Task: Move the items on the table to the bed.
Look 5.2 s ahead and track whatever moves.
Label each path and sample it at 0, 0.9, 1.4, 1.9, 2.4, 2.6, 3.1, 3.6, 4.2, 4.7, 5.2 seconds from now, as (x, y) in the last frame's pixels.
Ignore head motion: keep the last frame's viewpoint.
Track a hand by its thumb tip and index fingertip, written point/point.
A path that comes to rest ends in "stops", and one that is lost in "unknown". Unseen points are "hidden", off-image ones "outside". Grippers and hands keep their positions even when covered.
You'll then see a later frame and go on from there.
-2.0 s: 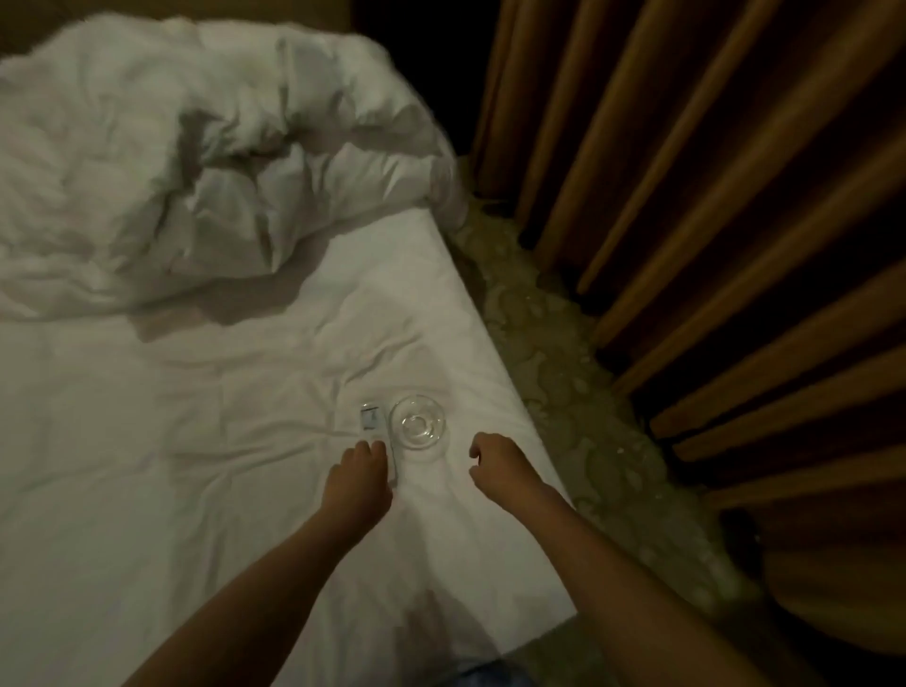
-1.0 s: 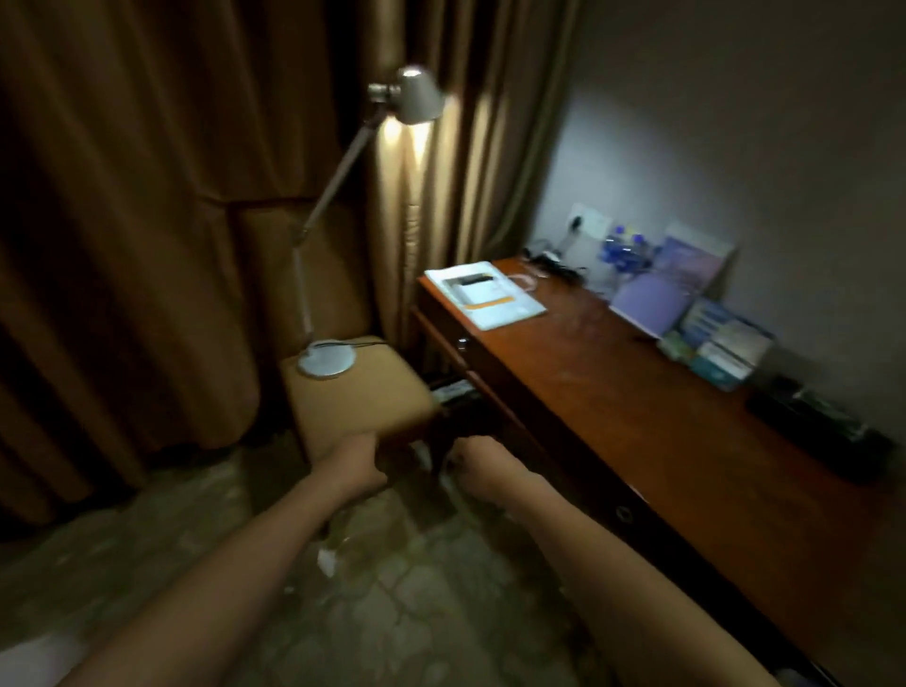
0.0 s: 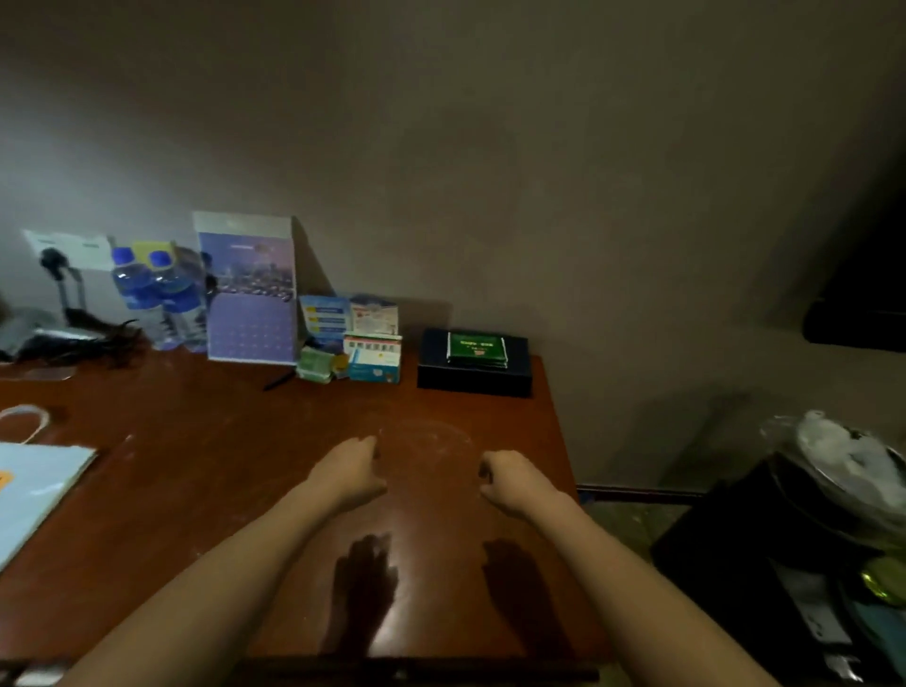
dark blue tissue box: (474, 365) (474, 365) (473, 359) (477, 361) (512, 377) (529, 412) outside hidden hidden hidden hidden
green wipes pack: (477, 347) (477, 347) (485, 353) (477, 355) (486, 337) (503, 363) (779, 664) hidden hidden hidden hidden
left hand: (384, 477)/(380, 444) (476, 362)/(463, 308) (481, 370)/(478, 325) (472, 367)/(471, 326) (474, 356)/(476, 305) (487, 386)/(494, 326) (723, 677)/(787, 585) unknown
right hand: (483, 480)/(480, 469) (516, 355)/(522, 352) (503, 350)/(527, 340) (505, 359)/(524, 365) (547, 379)/(575, 382) (574, 419)/(606, 425) outside unknown

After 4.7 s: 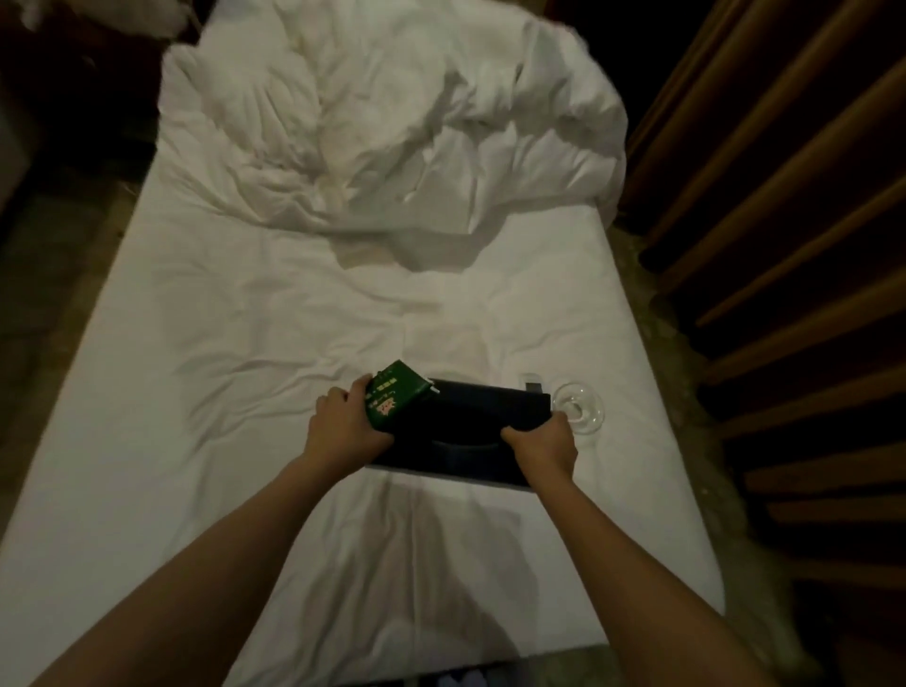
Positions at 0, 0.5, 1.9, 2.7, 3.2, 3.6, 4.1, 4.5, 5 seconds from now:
dark blue tissue box: (457, 432) (461, 373) (450, 366) stops
green wipes pack: (398, 395) (436, 354) (462, 427) stops
left hand: (389, 433)/(365, 371) (428, 379)/(412, 333) (484, 437)/(497, 386) outside unknown
right hand: (501, 425)/(539, 419) (491, 365)/(517, 358) (576, 470)/(590, 453) unknown

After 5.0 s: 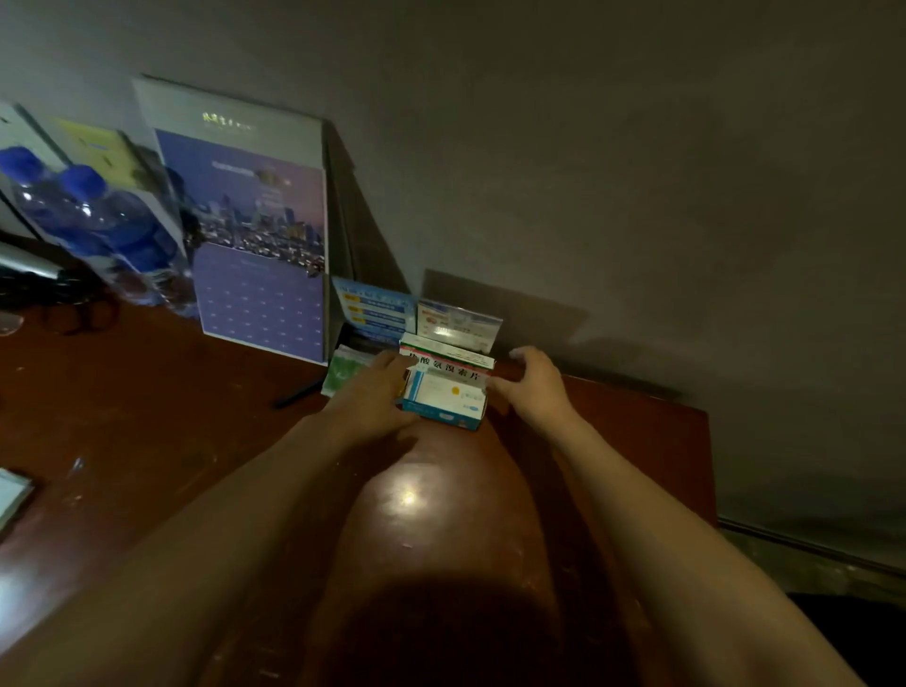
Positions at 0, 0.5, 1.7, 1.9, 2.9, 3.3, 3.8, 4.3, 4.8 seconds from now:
blue and white medicine box: (444, 398) (449, 415) outside hidden hidden hidden hidden hidden hidden
left hand: (419, 411)/(420, 351) (431, 425)/(434, 390) outside unknown
right hand: (487, 374)/(510, 346) (481, 381)/(488, 376) unknown

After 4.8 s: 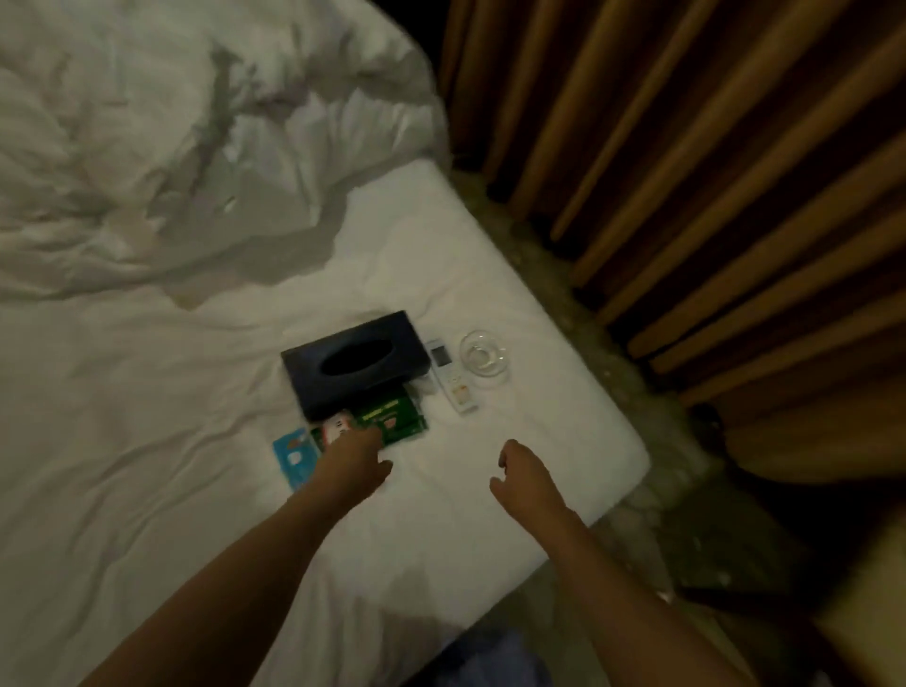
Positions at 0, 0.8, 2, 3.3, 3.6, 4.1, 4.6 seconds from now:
left hand: (392, 452)/(379, 437) outside outside outside outside outside outside
right hand: (492, 475)/(502, 465) outside outside outside outside outside unknown

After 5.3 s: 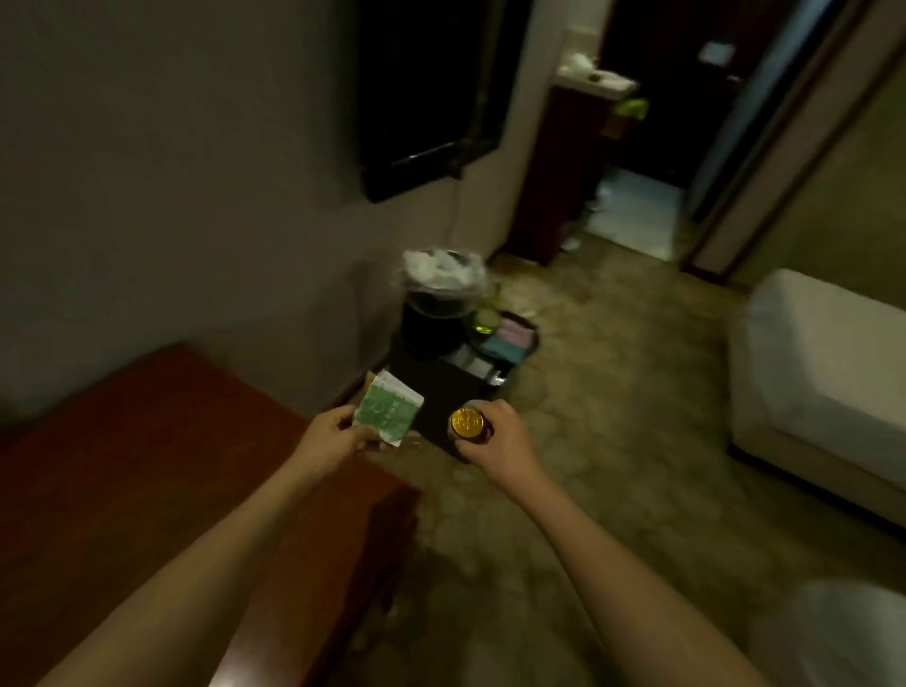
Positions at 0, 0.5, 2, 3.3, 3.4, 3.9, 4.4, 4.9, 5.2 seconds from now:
bunch of green sachets: (388, 408) (873, 516) outside hidden hidden hidden hidden hidden hidden
small dark bottle with gold cap: (469, 424) outside outside hidden hidden hidden hidden hidden hidden
left hand: (374, 432)/(380, 423) (844, 526)/(867, 531) outside outside outside outside outside outside outside
right hand: (455, 442)/(460, 409) outside outside outside outside outside outside outside outside

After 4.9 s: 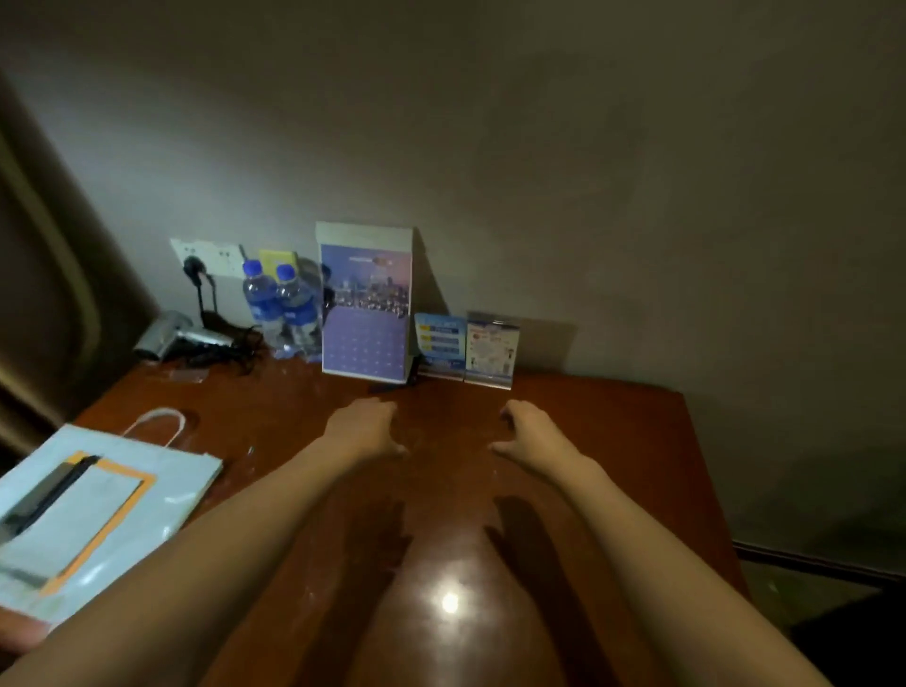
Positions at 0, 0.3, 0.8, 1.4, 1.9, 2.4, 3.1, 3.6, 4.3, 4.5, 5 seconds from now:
blue acrylic sign stand: (442, 344) (442, 344) (445, 348) (439, 354) (452, 375) outside hidden hidden hidden hidden hidden
white acrylic sign stand: (491, 351) (491, 351) (488, 355) (494, 371) (535, 402) outside hidden hidden hidden hidden hidden
left hand: (411, 443)/(395, 414) (427, 340)/(415, 309) (447, 329)/(441, 311) (441, 323)/(432, 327) (460, 339)/(450, 342) outside unknown
right hand: (488, 440)/(497, 405) (494, 356)/(503, 332) (487, 335)/(490, 322) (500, 346)/(501, 345) (546, 378)/(549, 379) outside unknown

